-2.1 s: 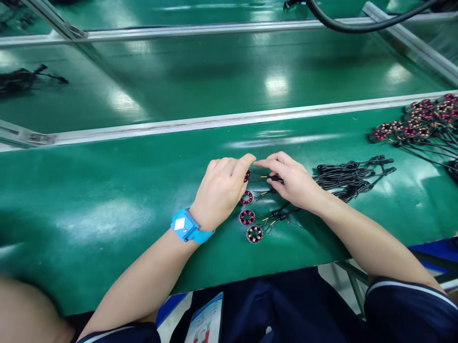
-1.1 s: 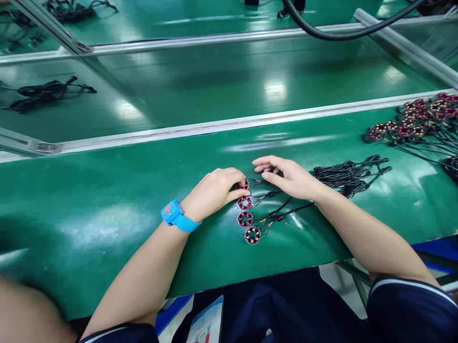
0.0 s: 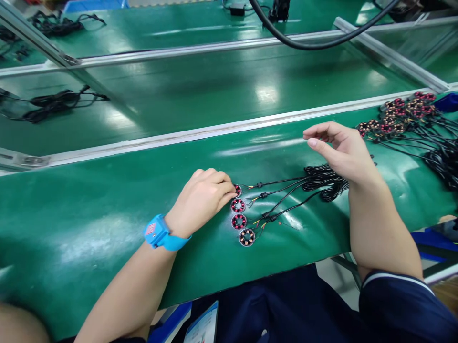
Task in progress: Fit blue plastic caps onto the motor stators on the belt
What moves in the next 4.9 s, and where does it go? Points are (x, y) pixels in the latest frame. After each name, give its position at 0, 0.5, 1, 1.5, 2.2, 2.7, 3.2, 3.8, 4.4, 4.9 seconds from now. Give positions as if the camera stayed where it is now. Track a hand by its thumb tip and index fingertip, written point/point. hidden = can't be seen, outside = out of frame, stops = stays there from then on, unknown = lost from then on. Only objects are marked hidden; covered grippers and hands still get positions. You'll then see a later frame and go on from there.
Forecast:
red-wound motor stator with black cable: (236, 191) (237, 191) (237, 191) (237, 191) (237, 191) (237, 191) (237, 191) (242, 186) (315, 144) hidden
red-wound motor stator with black cable: (238, 206) (239, 206) (238, 206) (239, 205) (239, 205) (239, 205) (239, 205) (243, 199) (308, 154) hidden
red-wound motor stator with black cable: (239, 222) (239, 222) (239, 222) (237, 218) (235, 222) (234, 221) (237, 218) (242, 211) (299, 161) hidden
copper-wound motor stator with black cable: (247, 237) (247, 237) (247, 237) (241, 235) (241, 240) (241, 238) (238, 235) (241, 224) (291, 169) hidden
left hand: (236, 194)/(233, 194) (240, 210)/(236, 208) (242, 222)/(233, 215) (236, 245)/(240, 242) (237, 251)/(239, 243) (235, 251)/(239, 242) (239, 248)/(238, 229) (272, 239)/(247, 185) (309, 193)/(309, 147) (297, 276)/(309, 229)
right hand: (307, 142)/(304, 134) (325, 181)/(323, 168) (343, 208)/(339, 186) (352, 205)/(350, 201) (343, 195)/(342, 179) (346, 194)/(341, 190) (354, 204)/(354, 173) (326, 209)/(327, 177) (379, 197)/(397, 178) (323, 159)/(364, 129)

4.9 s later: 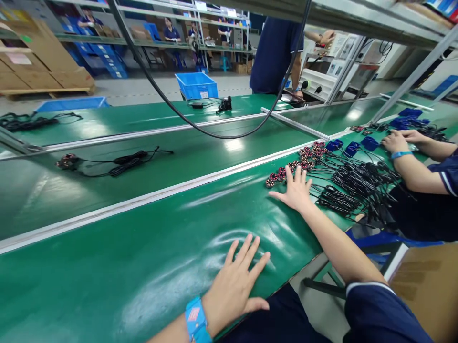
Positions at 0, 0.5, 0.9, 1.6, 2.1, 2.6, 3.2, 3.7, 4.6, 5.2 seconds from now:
copper-wound motor stator with black cable: (65, 164) (65, 164) (65, 164) (65, 164) (76, 158) (48, 160) (84, 182) (180, 171) (207, 208) (211, 205)
copper-wound motor stator with black cable: (72, 161) (72, 161) (72, 161) (72, 161) (82, 152) (62, 153) (105, 172) (183, 164) (226, 160) (232, 160)
right hand: (270, 193)/(289, 168) (280, 160)/(288, 153) (238, 173)/(238, 160) (154, 164)/(164, 141) (168, 162)/(173, 153) (157, 154)/(160, 149) (212, 174)/(218, 168) (253, 184)/(251, 180) (286, 195)/(282, 191) (289, 195)/(285, 191)

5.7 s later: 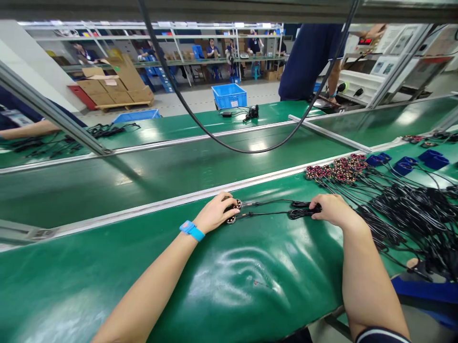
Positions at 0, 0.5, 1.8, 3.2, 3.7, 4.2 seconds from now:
copper-wound motor stator with black cable: (230, 218) (229, 240) (232, 254) (228, 251) (229, 252) (222, 235)
copper-wound motor stator with black cable: (237, 204) (226, 228) (221, 229) (223, 234) (224, 236) (218, 224)
left hand: (238, 209)/(237, 206) (228, 236)/(227, 231) (234, 257)/(232, 251) (227, 240)/(225, 232) (228, 259)/(228, 254) (221, 242)/(220, 237)
right hand: (315, 215)/(311, 210) (313, 212)/(308, 206) (239, 240)/(239, 243) (231, 225)/(232, 227) (289, 224)/(289, 213) (288, 203)/(287, 198)

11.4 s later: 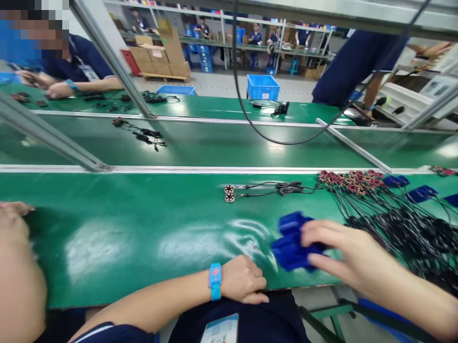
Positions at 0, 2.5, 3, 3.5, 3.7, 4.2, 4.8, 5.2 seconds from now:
blue plastic cap: (308, 252) hidden hidden (223, 240) (228, 231) (227, 230) (229, 227) (231, 231)
blue plastic cap: (292, 225) hidden (192, 202) stops
blue plastic cap: (283, 246) hidden hidden (174, 214) stops
blue plastic cap: (292, 259) hidden hidden (179, 228) stops
copper-wound motor stator with black cable: hidden hidden (326, 176) (358, 169) (321, 171) (231, 228) stops
right hand: (310, 258)/(305, 248) (324, 170)/(322, 169) (318, 179)/(320, 180) (356, 169)/(357, 164) (316, 183)/(321, 172) (242, 231)/(234, 229) stops

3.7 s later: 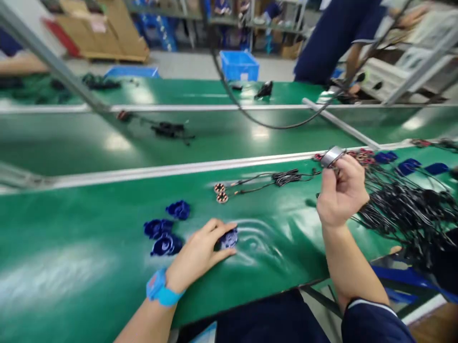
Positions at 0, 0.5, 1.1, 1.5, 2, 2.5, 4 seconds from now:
copper-wound motor stator with black cable: (331, 157) (232, 236) (233, 233) (233, 236) (232, 234) stops
left hand: (233, 250)/(237, 227) (236, 249)/(232, 213) (237, 245)/(235, 210) (239, 245)/(239, 211) (237, 251)/(232, 207) (240, 251)/(234, 214) (239, 239)/(229, 231)
right hand: (327, 171)/(332, 158) (245, 236)/(235, 237) (244, 236)/(237, 234) (245, 237)/(235, 235) (243, 237)/(233, 231) (247, 234)/(243, 230) (240, 230)/(238, 232)

